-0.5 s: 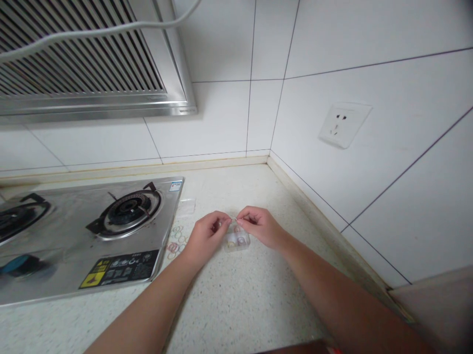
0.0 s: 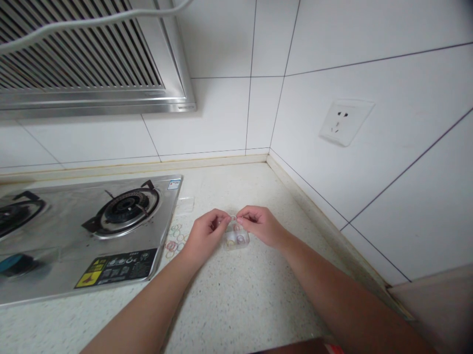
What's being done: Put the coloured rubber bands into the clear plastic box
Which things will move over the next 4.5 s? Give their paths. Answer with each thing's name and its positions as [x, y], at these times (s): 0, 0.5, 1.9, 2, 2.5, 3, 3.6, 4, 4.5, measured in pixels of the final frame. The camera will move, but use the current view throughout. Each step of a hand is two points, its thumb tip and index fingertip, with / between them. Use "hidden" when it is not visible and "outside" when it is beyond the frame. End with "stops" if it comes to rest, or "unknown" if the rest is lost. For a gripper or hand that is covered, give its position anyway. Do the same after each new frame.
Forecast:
white rubber band: [234, 217] [234, 218] [226, 223] [226, 223] [228, 225] [230, 225] [230, 221] stops
right hand: [237, 221]/[236, 223] [237, 221]/[238, 223] [250, 205]/[251, 209] [250, 205]/[251, 209] [250, 206]/[251, 210] [249, 208]/[250, 212] [248, 210]/[250, 213] stops

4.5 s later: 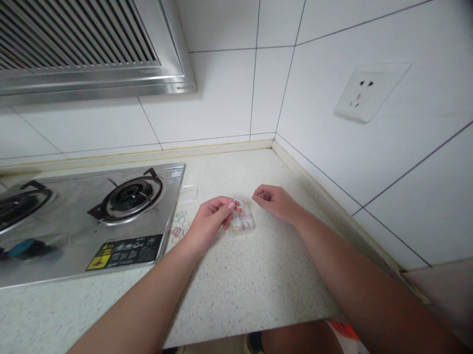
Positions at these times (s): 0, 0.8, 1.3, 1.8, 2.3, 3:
left hand: [237, 203]/[238, 208] [239, 207]/[237, 208] [239, 209]/[237, 209] [241, 212]/[238, 211] [240, 211]/[237, 206] [230, 209]/[233, 209]

